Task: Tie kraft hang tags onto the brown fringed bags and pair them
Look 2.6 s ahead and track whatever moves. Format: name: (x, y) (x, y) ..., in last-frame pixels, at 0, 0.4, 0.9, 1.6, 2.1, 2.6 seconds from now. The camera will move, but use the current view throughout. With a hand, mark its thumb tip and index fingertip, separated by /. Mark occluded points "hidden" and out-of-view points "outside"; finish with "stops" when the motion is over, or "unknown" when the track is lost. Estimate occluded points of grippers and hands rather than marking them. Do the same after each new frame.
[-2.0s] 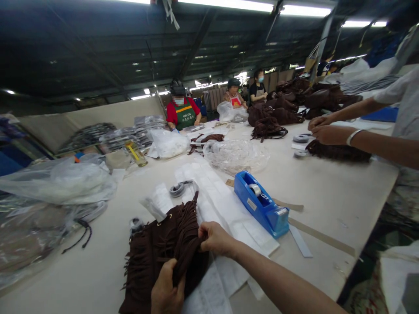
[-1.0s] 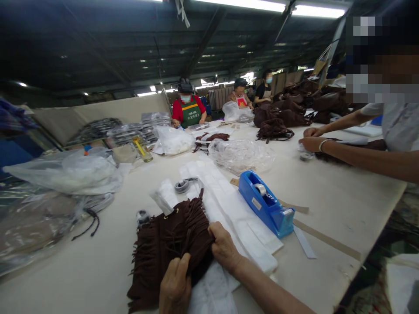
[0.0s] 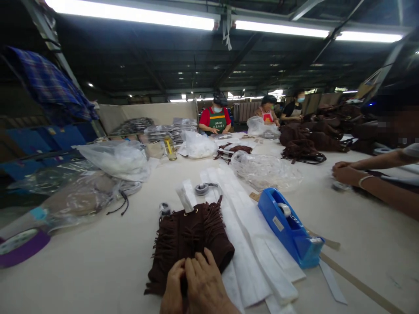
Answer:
left hand: (190, 287)/(189, 268) (198, 286)/(199, 269) (196, 283)/(200, 269) (201, 283)/(200, 268) (193, 250)/(191, 234) (171, 232)/(170, 225)
right hand: (190, 275)/(184, 264) (221, 254)/(214, 238) (220, 236)/(220, 223) (199, 247)/(204, 229) (201, 249)/(204, 231) (195, 251)/(202, 231)

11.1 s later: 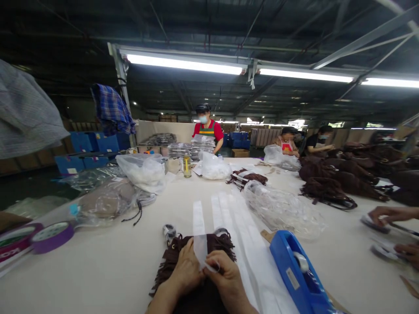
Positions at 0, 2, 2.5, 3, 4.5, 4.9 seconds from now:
brown fringed bag: (194, 272) hidden (207, 287) (200, 285) (195, 282) (194, 282)
white wrapping strip: (202, 251) hidden (204, 275) (197, 274) outside outside

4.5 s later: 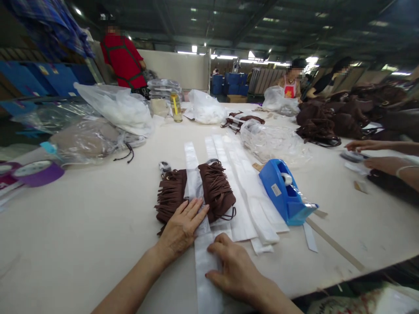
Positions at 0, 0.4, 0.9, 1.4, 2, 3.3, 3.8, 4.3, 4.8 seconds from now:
white wrapping strip: (200, 218) (201, 218) (202, 224) (202, 224) (204, 226) (201, 215) (201, 213) (200, 212) (196, 202)
left hand: (191, 226)/(208, 207) (190, 227)/(209, 207) (191, 235)/(209, 208) (186, 240)/(208, 209) (197, 239)/(209, 206) (191, 222)/(209, 205) (192, 226)/(210, 208) (194, 225)/(209, 209) (197, 235)/(207, 225)
right hand: (214, 271)/(209, 257) (217, 256)/(212, 261) (218, 249)/(212, 254) (217, 256)/(211, 259) (215, 261)/(209, 265) (211, 259)/(201, 253) unknown

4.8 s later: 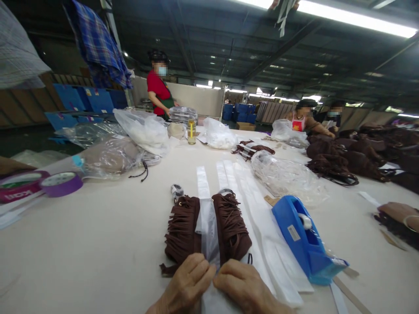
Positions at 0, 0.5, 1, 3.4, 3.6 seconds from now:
white wrapping strip: (209, 240) (208, 235) (208, 230) (210, 223) (208, 221)
left hand: (207, 283)/(218, 271) (205, 265)/(206, 271) (198, 254)/(208, 239) (203, 251)/(212, 230) (202, 251)/(211, 230)
right hand: (223, 292)/(213, 292) (211, 235)/(212, 241) (210, 231)/(213, 236) unknown

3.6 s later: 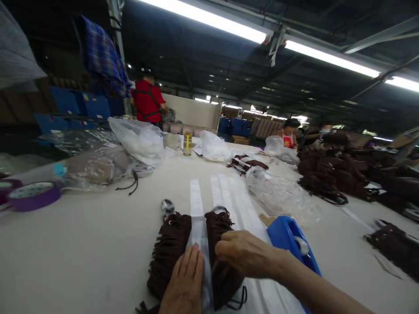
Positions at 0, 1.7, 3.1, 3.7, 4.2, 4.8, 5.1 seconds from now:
brown fringed bag: (195, 260) hidden (235, 207) stops
kraft hang tag: hidden (274, 216) (267, 216) (282, 190) (289, 180) (289, 178) (296, 193)
thin white tag string: hidden hidden hidden hidden hidden (281, 189) (269, 193)
right hand: (223, 255)/(224, 265) (255, 233)/(250, 226) (264, 214)/(266, 216) (277, 186)/(275, 188) (282, 180)/(286, 183) (286, 178)/(286, 183) (290, 183)/(290, 189)

